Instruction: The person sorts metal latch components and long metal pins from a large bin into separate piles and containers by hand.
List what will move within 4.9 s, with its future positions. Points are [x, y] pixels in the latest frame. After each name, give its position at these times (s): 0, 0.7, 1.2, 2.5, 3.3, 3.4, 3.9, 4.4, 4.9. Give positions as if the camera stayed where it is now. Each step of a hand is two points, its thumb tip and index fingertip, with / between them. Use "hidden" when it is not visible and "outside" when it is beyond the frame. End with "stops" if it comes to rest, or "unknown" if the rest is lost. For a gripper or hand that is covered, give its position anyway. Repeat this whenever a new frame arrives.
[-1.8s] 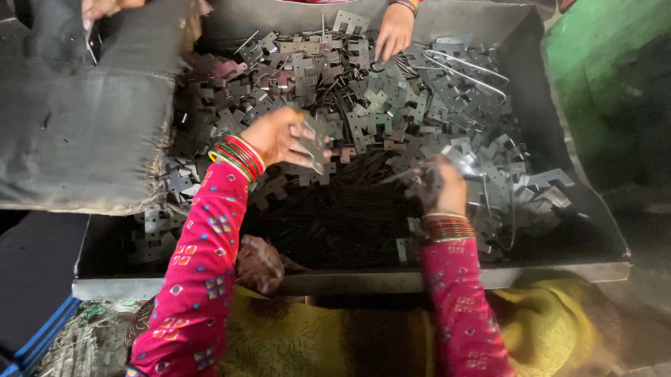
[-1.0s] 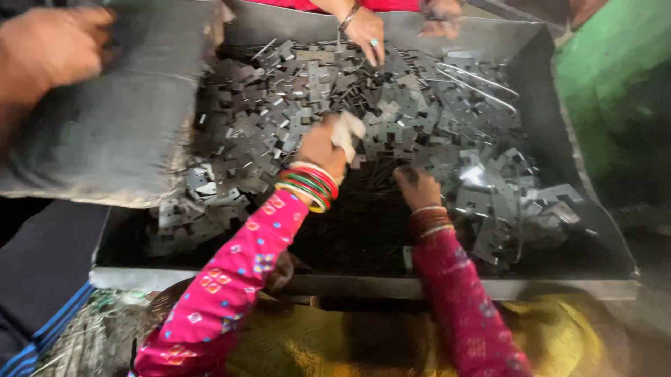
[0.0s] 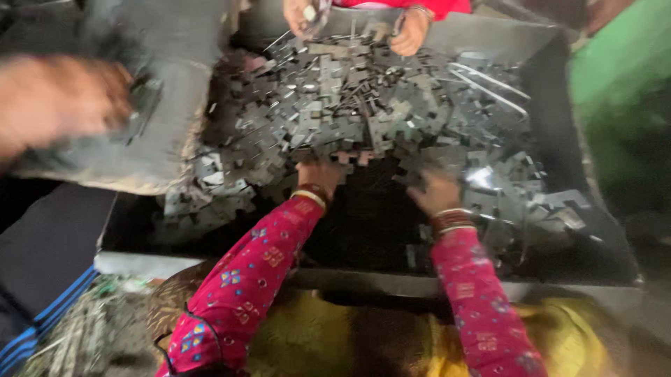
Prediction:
notched metal hinge plate: hidden [455, 186] [379, 203] hidden hidden hidden hidden hidden hidden
notched metal hinge plate: hidden [344, 178] [372, 154] [122, 121] hidden hidden hidden hidden hidden
notched metal hinge plate: hidden hidden hidden hidden hidden [330, 157] [369, 120] [387, 197] [135, 70]
notched metal hinge plate: hidden hidden hidden hidden [419, 181] [394, 187] [447, 169] hidden hidden
left hand: [333, 175]/[333, 170] [333, 186]/[335, 164] [361, 169]/[356, 152] [195, 94]/[168, 63] [303, 154]/[299, 154] [326, 145]/[325, 144] [349, 126]/[354, 108] [384, 205]/[376, 189] [144, 84]/[131, 74]
right hand: [412, 189]/[422, 169] [473, 169]/[475, 167] [388, 210]/[391, 203] [408, 192]/[418, 180] [407, 186]/[409, 187] [392, 193]/[399, 189] [432, 172]/[435, 171] [408, 175]/[379, 183] [407, 186]/[422, 179]

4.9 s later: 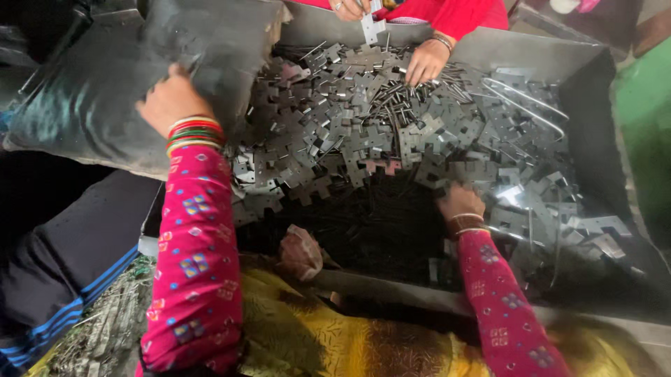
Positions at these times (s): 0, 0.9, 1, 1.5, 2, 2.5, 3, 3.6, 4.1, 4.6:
notched metal hinge plate: hidden [473, 214] [463, 195] [529, 183] hidden hidden hidden hidden hidden hidden
notched metal hinge plate: hidden hidden hidden [373, 152] [412, 206] [192, 68] [187, 111] hidden hidden hidden
notched metal hinge plate: hidden hidden hidden hidden hidden hidden [457, 174] [423, 213] [471, 178] hidden
left hand: [195, 82]/[185, 73] [340, 182]/[334, 176] [347, 187]/[337, 170] [391, 126]/[382, 122] [421, 206]/[404, 196] [197, 83]/[201, 72] [382, 156]/[383, 153] [389, 164]/[395, 155] [433, 186]/[429, 176] [404, 210]/[401, 198]
right hand: [437, 195]/[453, 189] [497, 183]/[473, 191] [447, 194]/[454, 201] [499, 183]/[501, 186] [439, 184]/[417, 188] [429, 192]/[438, 173] [486, 173]/[483, 167] [429, 221]/[431, 224] [452, 177]/[448, 178] [407, 198]/[399, 197]

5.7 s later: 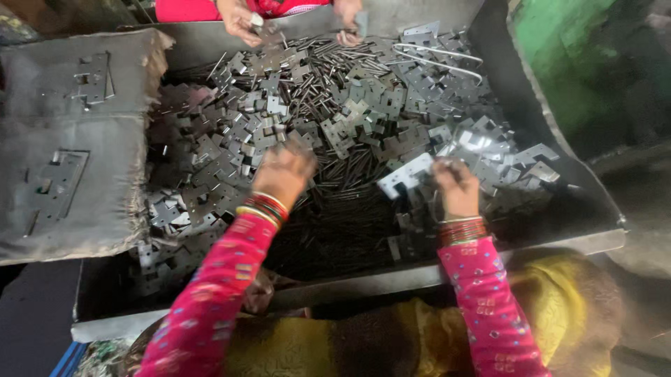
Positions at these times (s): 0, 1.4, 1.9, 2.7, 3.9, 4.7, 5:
U-shaped bent metal rod: hidden hidden hidden hidden hidden [255, 174] [171, 168]
notched metal hinge plate: [407, 175] hidden hidden hidden [56, 153] stops
left hand: [288, 176]/[300, 160] [415, 178]/[417, 170] [437, 197]/[428, 193] [442, 192]/[447, 178] [193, 146]/[169, 135] [255, 195]/[255, 190] [257, 180]/[247, 165]
right hand: [438, 169]/[440, 165] [411, 175]/[413, 170] [402, 176]/[411, 171] [421, 190]/[438, 179] [440, 207]/[480, 191] [283, 225]/[279, 181] [196, 178]/[198, 143]

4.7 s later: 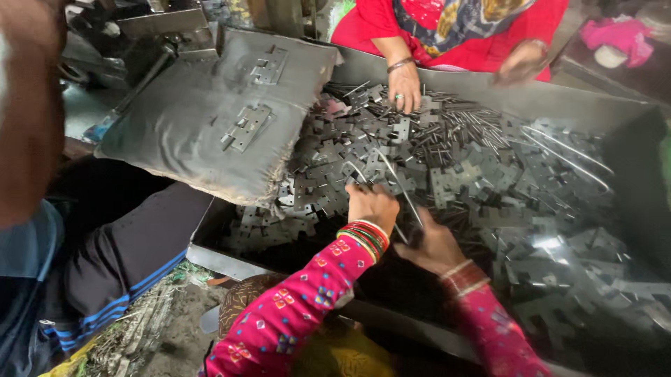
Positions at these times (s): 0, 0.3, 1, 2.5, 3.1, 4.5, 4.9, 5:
U-shaped bent metal rod: [403, 194] [344, 168] [409, 225] [459, 226] [597, 304] hidden hidden hidden
left hand: [383, 210]/[381, 206] [398, 199]/[392, 183] [372, 152]/[367, 142] [435, 221]/[438, 228] [559, 275]/[585, 260] unknown
right hand: [398, 245]/[407, 206] [343, 180]/[355, 153] [423, 266]/[421, 226] [429, 252]/[421, 249] outside outside outside outside

